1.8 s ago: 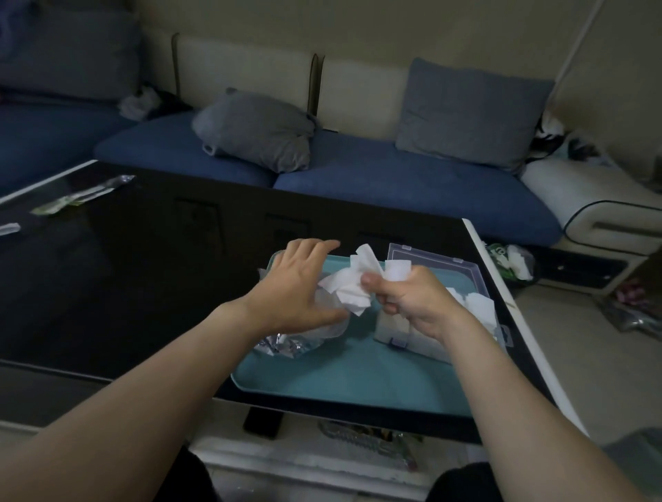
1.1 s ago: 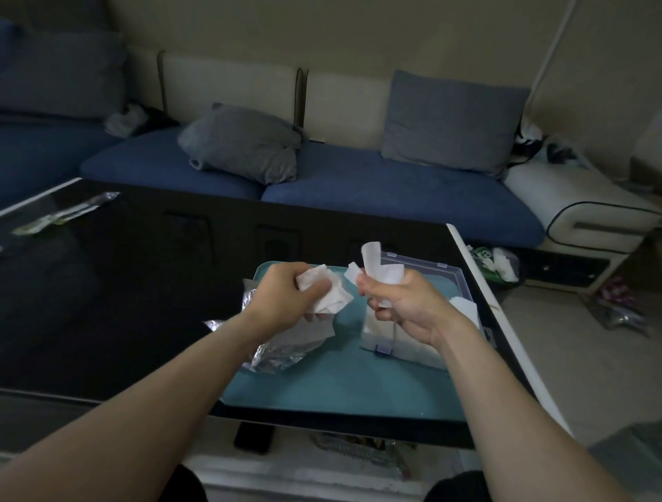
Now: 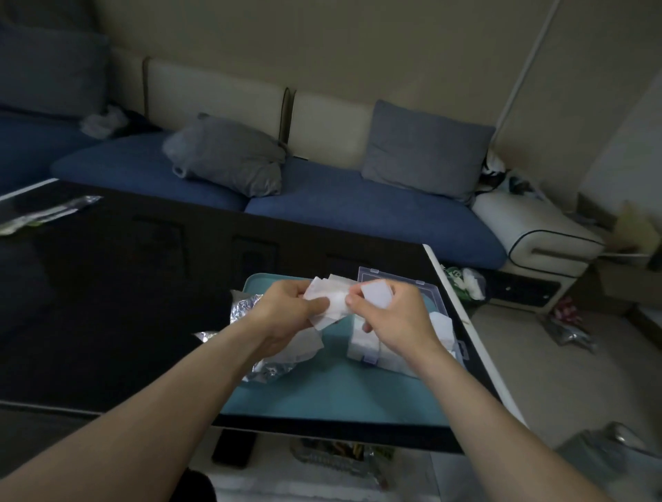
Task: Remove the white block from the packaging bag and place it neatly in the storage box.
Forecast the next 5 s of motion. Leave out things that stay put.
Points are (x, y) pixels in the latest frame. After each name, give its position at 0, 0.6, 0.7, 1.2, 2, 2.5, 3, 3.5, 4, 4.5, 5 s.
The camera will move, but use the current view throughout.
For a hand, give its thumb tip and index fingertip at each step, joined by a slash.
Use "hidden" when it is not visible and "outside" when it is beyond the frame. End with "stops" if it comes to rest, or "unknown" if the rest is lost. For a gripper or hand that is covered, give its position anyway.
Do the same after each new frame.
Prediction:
bunch of white square pads: (341, 297) (348, 284) (352, 284) (364, 296) (349, 271) (345, 274) (339, 286) (345, 294) (350, 306) (338, 296) (333, 284)
left hand: (325, 305)/(331, 298) (323, 281)/(340, 283) (332, 292)/(349, 285) (350, 301)/(362, 297) (301, 276)/(303, 275) (322, 270)/(329, 277) (318, 290)/(333, 285) (320, 291)/(328, 271) (327, 305)/(331, 294) (325, 291)/(338, 279) (320, 276)/(326, 277)
right hand: (349, 294)/(351, 294) (366, 284)/(374, 284) (357, 286)/(364, 289) (377, 279)/(384, 280) (384, 266)/(395, 272) (358, 272)/(363, 275) (340, 283)/(345, 282) (381, 254)/(357, 281) (350, 303)/(357, 289) (339, 318)/(342, 287) (340, 294)/(345, 266)

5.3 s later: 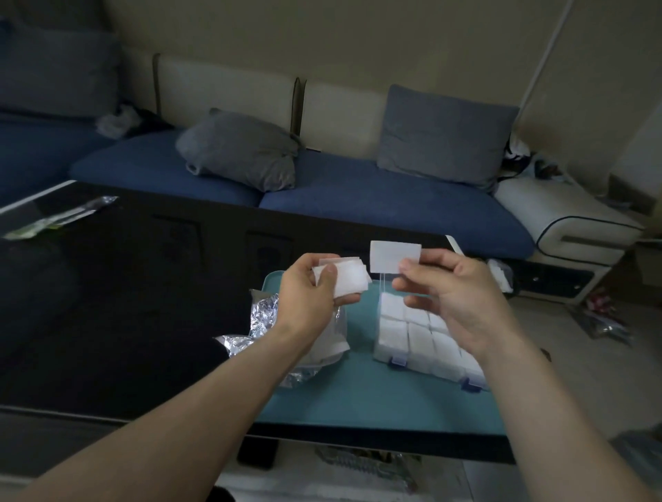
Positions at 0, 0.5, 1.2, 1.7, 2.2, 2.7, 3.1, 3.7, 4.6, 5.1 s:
bunch of white square pads: (362, 270) (363, 281) (370, 341) (391, 334) (432, 360) (502, 319) (483, 352) (484, 356) stops
small bunch of white square pads: hidden hidden hidden hidden (325, 332) (325, 332) (325, 332) (325, 332) (297, 349) (292, 359)
left hand: (332, 267)/(337, 263) (359, 281)/(356, 261) (408, 318)/(405, 307) (416, 320)/(428, 317) (437, 396)/(441, 365) (450, 343)/(456, 318) (448, 369)/(456, 349) (448, 372)/(457, 353) (272, 316)/(274, 310) (269, 320)/(280, 317)
right hand: (399, 267)/(403, 259) (365, 293)/(379, 277) (368, 350)/(360, 257) (376, 364)/(371, 266) (442, 374)/(416, 333) (501, 312)/(502, 299) (476, 339)/(477, 337) (476, 352)/(477, 357) (305, 357)/(304, 326) (294, 370)/(282, 342)

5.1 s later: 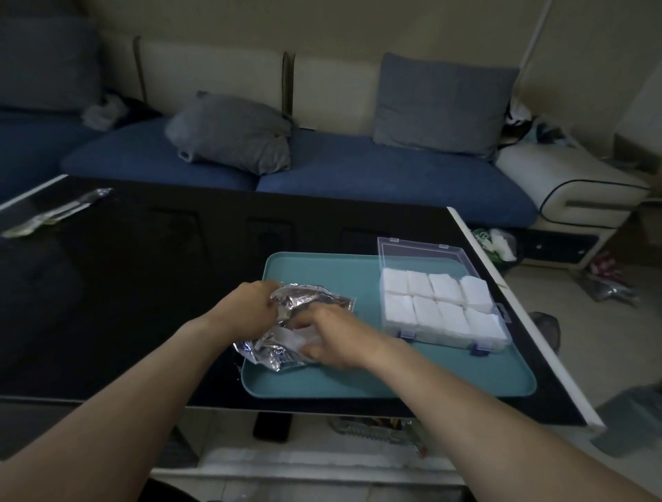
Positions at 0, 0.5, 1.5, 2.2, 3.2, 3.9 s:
silver foil packaging bag: (290, 326) (295, 325) (300, 310) stops
small bunch of white square pads: (298, 336) (333, 279) (385, 303) (396, 343) (391, 334) (387, 365)
left hand: (272, 300)/(283, 297) (287, 295)/(281, 295) (366, 292)/(361, 293) (399, 349)/(403, 357) (377, 348)/(390, 341) (386, 359)/(393, 371)
right hand: (301, 347)/(287, 321) (335, 280)/(339, 267) (403, 310)/(402, 294) (387, 324)/(386, 312) (412, 334)/(417, 320) (398, 378)/(392, 328)

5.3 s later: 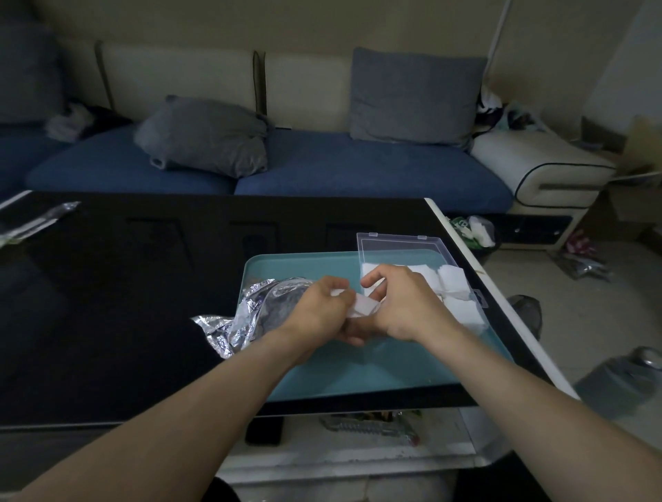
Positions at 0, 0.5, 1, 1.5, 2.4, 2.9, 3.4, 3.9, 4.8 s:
small bunch of white square pads: (360, 304) (345, 288) (329, 266) (328, 298) (338, 298) (356, 302) (448, 245) (466, 299) (466, 305)
left hand: (353, 291)/(351, 287) (350, 299)/(336, 259) (361, 255)/(364, 273) (360, 296)/(365, 296) (371, 299)/(377, 297) (379, 322)/(380, 297) (397, 313)/(397, 284) (400, 319)/(404, 304) (326, 297)/(301, 255)
right hand: (341, 329)/(359, 285) (356, 310)/(359, 298) (336, 290)/(337, 285) (320, 344)/(315, 268) (333, 326)/(317, 270) (363, 326)/(339, 291) (457, 249)/(454, 244) (472, 289)/(480, 300) (408, 271)/(399, 268)

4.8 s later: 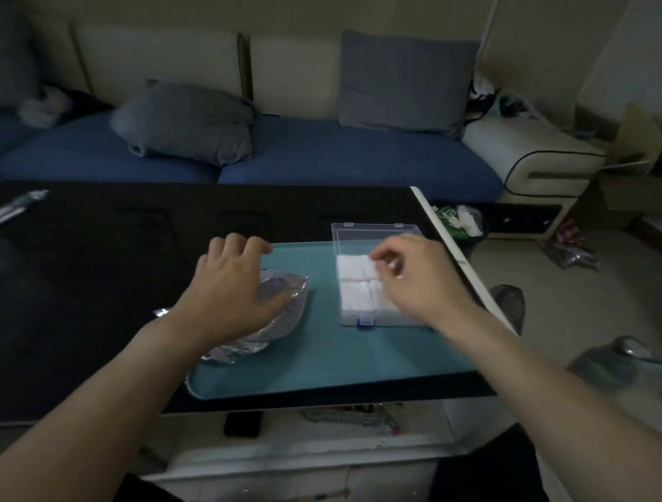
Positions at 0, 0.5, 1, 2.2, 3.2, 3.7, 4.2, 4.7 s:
silver foil packaging bag: (250, 317) (224, 304) (239, 309) (253, 292) (253, 292) (253, 292) (238, 285) (231, 235)
single white square pad: hidden hidden (224, 319) (421, 285) (410, 297) hidden hidden hidden
left hand: (293, 289)/(268, 246) (168, 288)/(173, 277) (209, 305)/(214, 306) (357, 282)/(355, 273) (386, 303)/(388, 295) (271, 274)/(283, 240) (211, 314)/(221, 274) (184, 215)/(205, 244)
right hand: (379, 262)/(371, 258) (252, 352)/(243, 349) (239, 328)/(223, 303) (420, 266)/(421, 270) (409, 286)/(402, 283) (394, 252)/(378, 236) (296, 280)/(284, 266) (276, 204)/(280, 197)

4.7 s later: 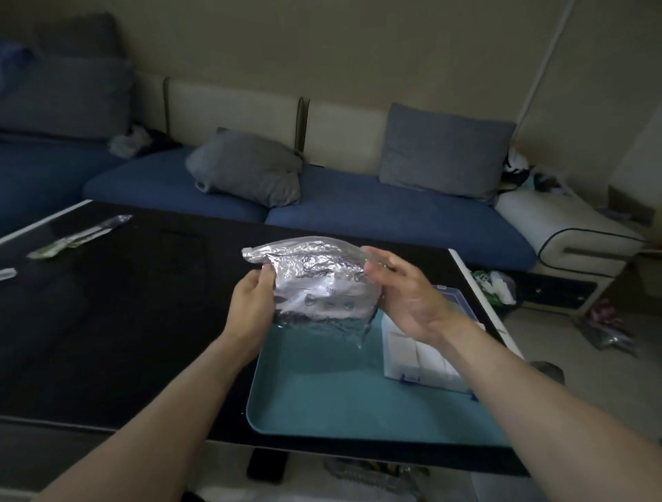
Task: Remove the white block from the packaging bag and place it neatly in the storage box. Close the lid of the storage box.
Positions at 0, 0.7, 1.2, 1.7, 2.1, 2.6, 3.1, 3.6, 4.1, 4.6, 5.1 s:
silver foil packaging bag: (319, 286) (340, 261) (348, 249) (348, 251) (366, 258) (370, 262) stops
clear plastic storage box with hinged lid: (434, 349) (434, 349) (434, 349) (440, 355) (450, 336) (432, 359) (423, 345) (425, 333) (435, 327) (442, 334) (430, 322)
left hand: (273, 260)/(280, 286) (284, 233)/(288, 262) (316, 239)/(306, 242) (314, 253)/(312, 247) (330, 250)/(326, 245) (378, 305)/(365, 327) (364, 338)/(360, 322) (373, 352)/(378, 306) (393, 338)/(395, 299) (391, 319)/(386, 315) (399, 337)/(388, 325)
right hand: (360, 264)/(354, 255) (371, 271)/(380, 271) (436, 293)/(432, 273) (459, 273)/(456, 271) (454, 259)/(459, 252) (454, 343)/(468, 330) (458, 377)/(463, 358) (462, 379)/(464, 346) (459, 359)/(465, 332) (464, 341)/(466, 326) (458, 350)/(459, 336)

